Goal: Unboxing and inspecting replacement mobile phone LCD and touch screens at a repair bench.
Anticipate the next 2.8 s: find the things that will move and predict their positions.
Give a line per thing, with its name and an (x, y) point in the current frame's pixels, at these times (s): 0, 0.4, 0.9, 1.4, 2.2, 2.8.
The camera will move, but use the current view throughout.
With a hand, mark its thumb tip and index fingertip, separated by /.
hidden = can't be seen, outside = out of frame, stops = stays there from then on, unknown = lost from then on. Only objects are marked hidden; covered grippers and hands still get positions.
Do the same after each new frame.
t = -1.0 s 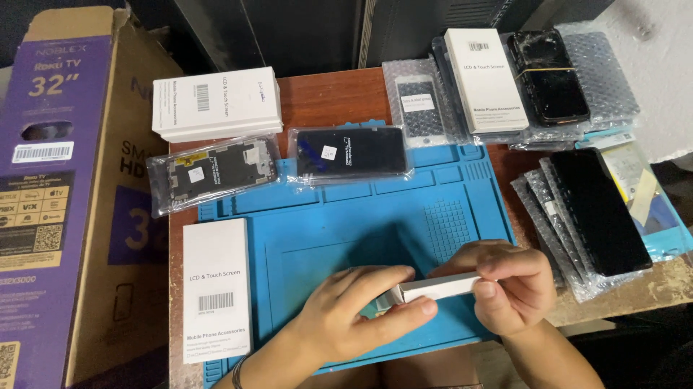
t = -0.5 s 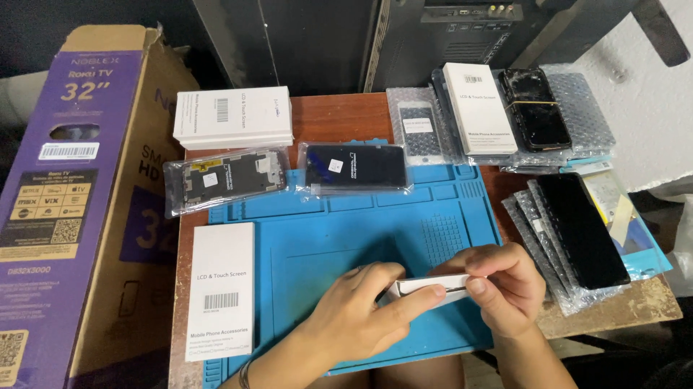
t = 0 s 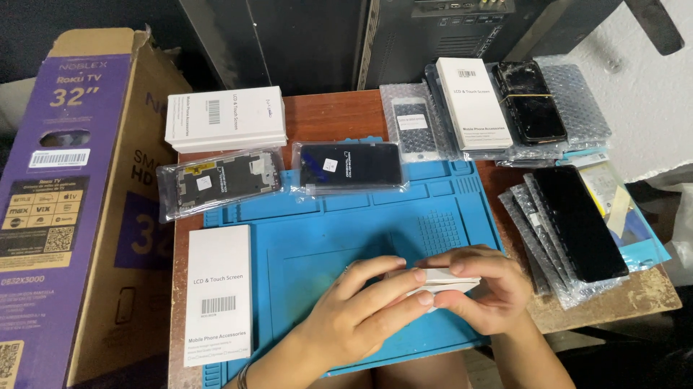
white LCD screen box: (435, 281) (430, 280) (426, 288) (374, 289) (371, 211) (432, 182)
left hand: (419, 302)/(429, 295) (416, 300)/(430, 291) (400, 292)/(421, 285) (334, 283)/(330, 269) (368, 257)/(379, 240) (409, 295)/(419, 280)
right hand: (436, 301)/(456, 272) (433, 290)/(457, 279) (432, 294)/(455, 285) (429, 335)/(380, 284) (366, 275)/(416, 211) (422, 237)/(463, 171)

